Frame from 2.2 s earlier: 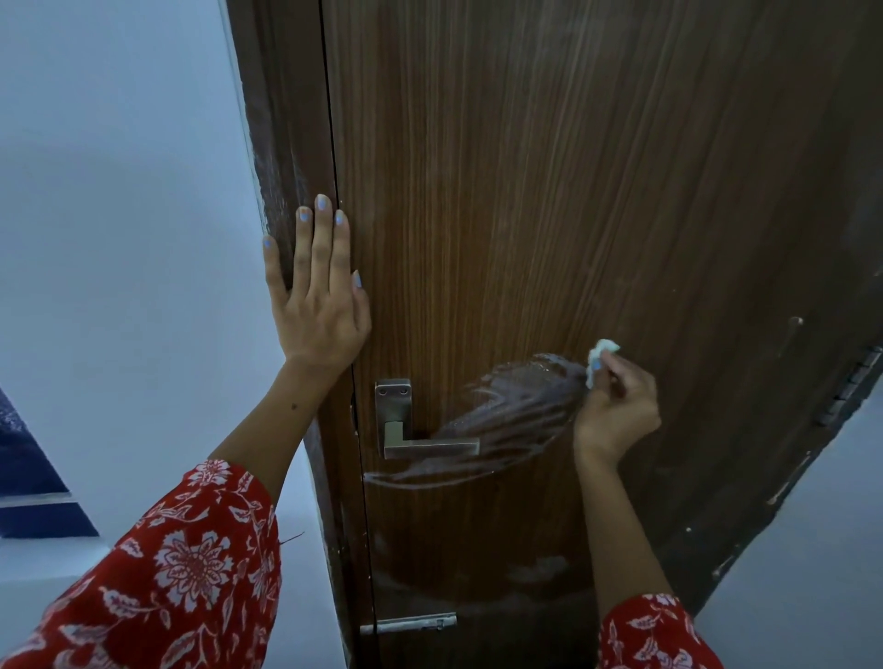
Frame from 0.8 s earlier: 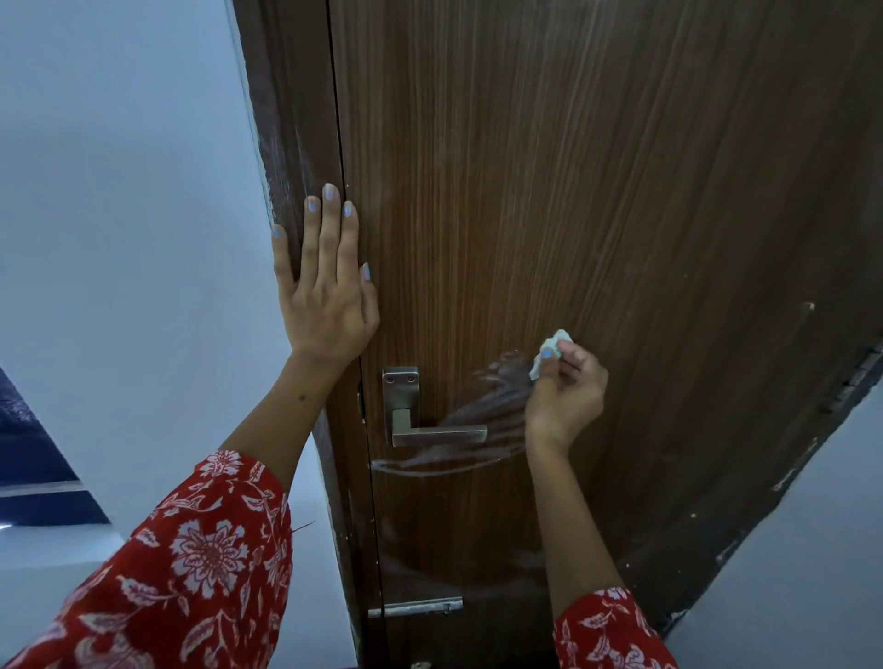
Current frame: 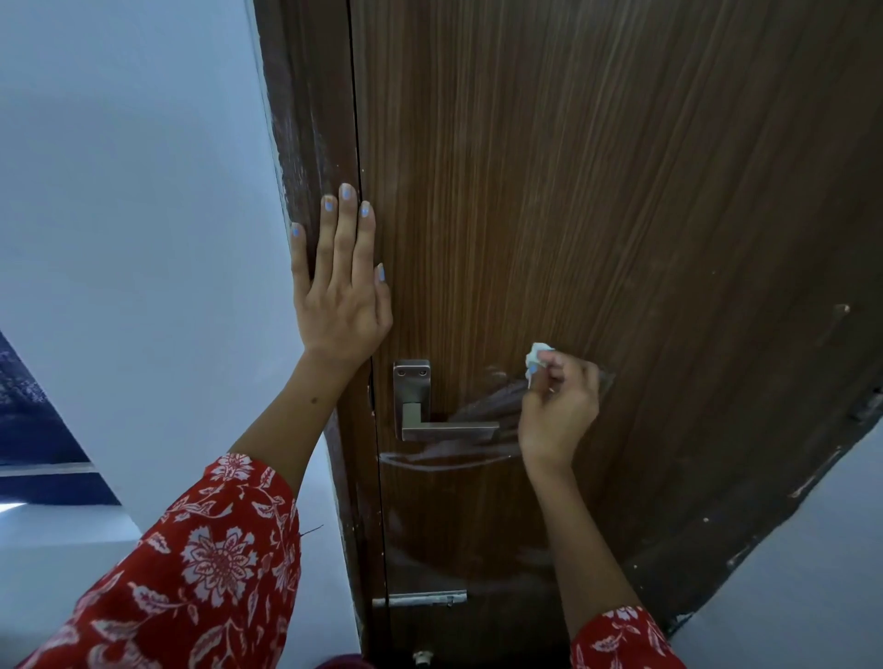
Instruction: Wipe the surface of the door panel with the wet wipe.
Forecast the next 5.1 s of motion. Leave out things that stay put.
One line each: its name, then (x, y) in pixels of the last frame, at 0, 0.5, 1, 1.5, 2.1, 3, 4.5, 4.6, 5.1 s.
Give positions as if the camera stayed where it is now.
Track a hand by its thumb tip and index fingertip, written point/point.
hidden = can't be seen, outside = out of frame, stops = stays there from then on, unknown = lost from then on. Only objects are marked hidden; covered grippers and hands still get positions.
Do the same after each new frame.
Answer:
crumpled white wet wipe: (537, 360) (479, 375) (472, 369) (465, 378) (512, 334) (523, 360) (614, 381) (593, 367) (577, 407)
left hand: (371, 257)/(356, 200) (364, 277)/(362, 220) (364, 277)/(365, 223) (343, 275)/(361, 224) (355, 274)/(327, 219) (354, 276)/(332, 224) (364, 279)/(335, 226) stops
right hand: (541, 369)/(542, 354) (491, 386)/(484, 370) (476, 391)/(469, 372) (479, 386)/(469, 372) (517, 350)/(517, 331) (527, 376)/(531, 359) (608, 399)/(625, 372) (584, 392)/(597, 363) (543, 453)/(581, 407)

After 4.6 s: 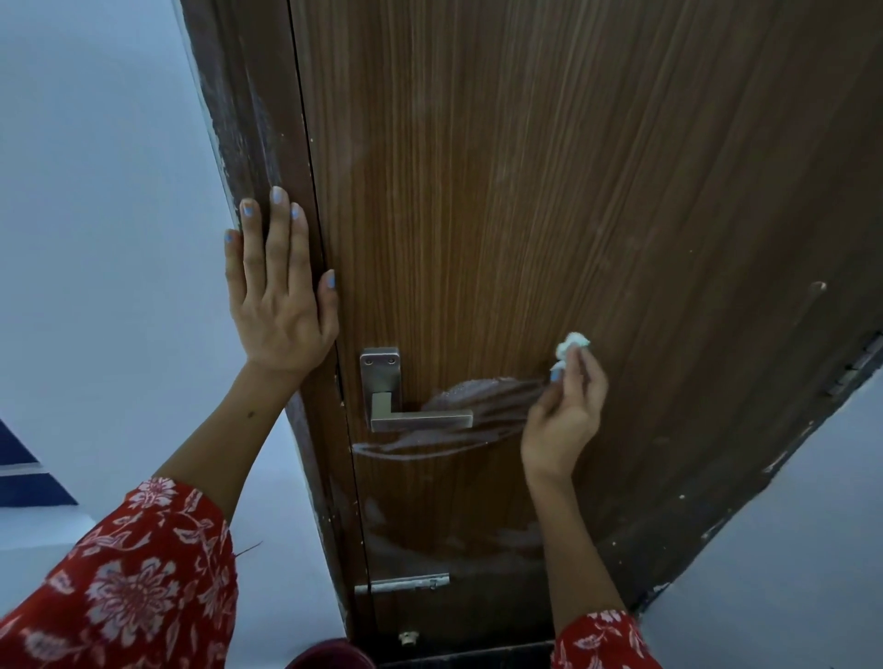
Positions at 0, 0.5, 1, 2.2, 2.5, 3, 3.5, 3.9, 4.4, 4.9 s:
crumpled white wet wipe: (568, 352) (553, 392) (550, 389) (506, 395) (492, 397) (439, 401) (439, 405) (446, 432) (418, 451) (371, 453)
left hand: (322, 263)/(286, 204) (321, 263)/(285, 205) (320, 262)/(286, 203) (322, 262)/(285, 203) (323, 262)/(286, 203) (321, 262)/(285, 204) (323, 262)/(287, 205) (318, 278)/(292, 222) stops
right hand: (559, 377)/(573, 347) (520, 440)/(557, 392) (514, 432)/(553, 384) (473, 456)/(499, 392) (459, 461)/(483, 395) (418, 474)/(428, 410) (414, 484)/(433, 416) (407, 510)/(420, 435) (407, 524)/(408, 451) (370, 528)/(360, 457)

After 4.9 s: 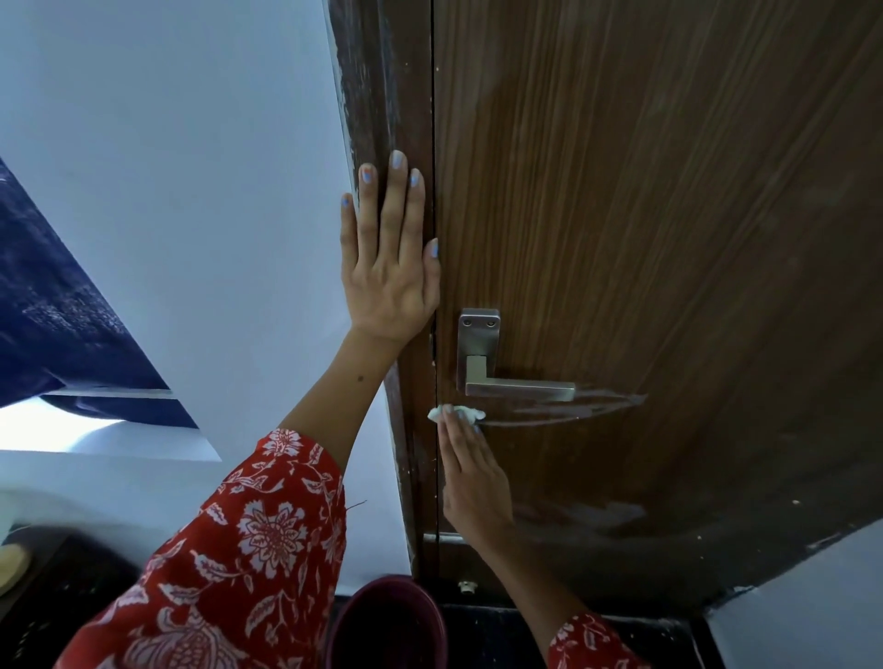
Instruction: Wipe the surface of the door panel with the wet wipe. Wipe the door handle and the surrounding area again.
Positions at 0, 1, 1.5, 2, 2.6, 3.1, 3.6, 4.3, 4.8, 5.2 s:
crumpled white wet wipe: (455, 414) (488, 412) (501, 422) (557, 418) (571, 418) (578, 414) (532, 409) (539, 413) (601, 412) (605, 414)
left hand: (425, 231)/(406, 168) (425, 230)/(405, 171) (426, 232)/(407, 172) (424, 232)/(406, 172) (440, 380)/(456, 370) (480, 388)/(462, 358) (477, 386)/(461, 363) (477, 388)/(463, 364) (469, 386)/(465, 371) (470, 386)/(468, 372)
right hand: (450, 486)/(445, 417) (460, 473)/(472, 411) (478, 486)/(491, 420) (508, 474)/(549, 410) (508, 441)/(575, 406) (517, 449)/(579, 398) (496, 439)/(524, 394) (548, 406)/(554, 394) (604, 415)/(619, 408) (611, 415)/(626, 412)

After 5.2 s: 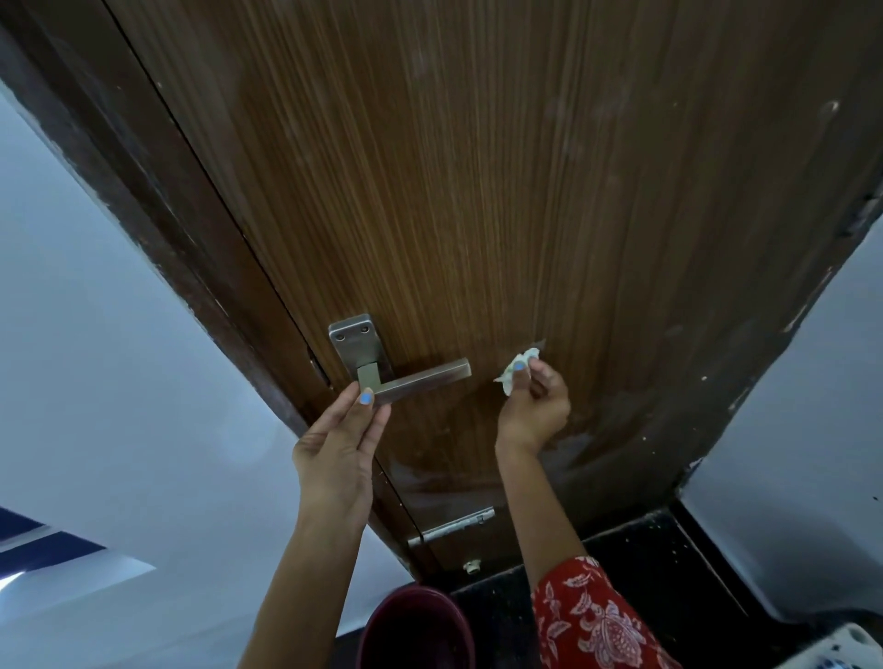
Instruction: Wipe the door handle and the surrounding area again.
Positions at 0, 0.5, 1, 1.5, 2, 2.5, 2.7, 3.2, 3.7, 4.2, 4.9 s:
crumpled white wet wipe: (516, 370) (503, 354) (524, 358) (438, 396) (414, 405) (405, 413) (401, 385) (355, 428) (353, 390) (342, 381) (439, 428)
left hand: (367, 399)/(364, 383) (367, 397)/(364, 385) (368, 399)/(364, 385) (345, 425)/(357, 405) (290, 454)/(313, 436) (238, 465)/(266, 450) (250, 460)/(278, 444) (223, 467)/(255, 450) (233, 454)/(260, 439) (242, 434)/(268, 420) (329, 395)/(348, 381)
right hand: (521, 369)/(533, 361) (509, 353)/(518, 341) (529, 356)/(539, 345) (448, 402)/(441, 392) (419, 407)/(414, 396) (406, 420)/(417, 399) (400, 397)/(406, 375) (370, 430)/(361, 414) (341, 452)/(350, 393) (331, 437)/(341, 381) (379, 448)/(439, 415)

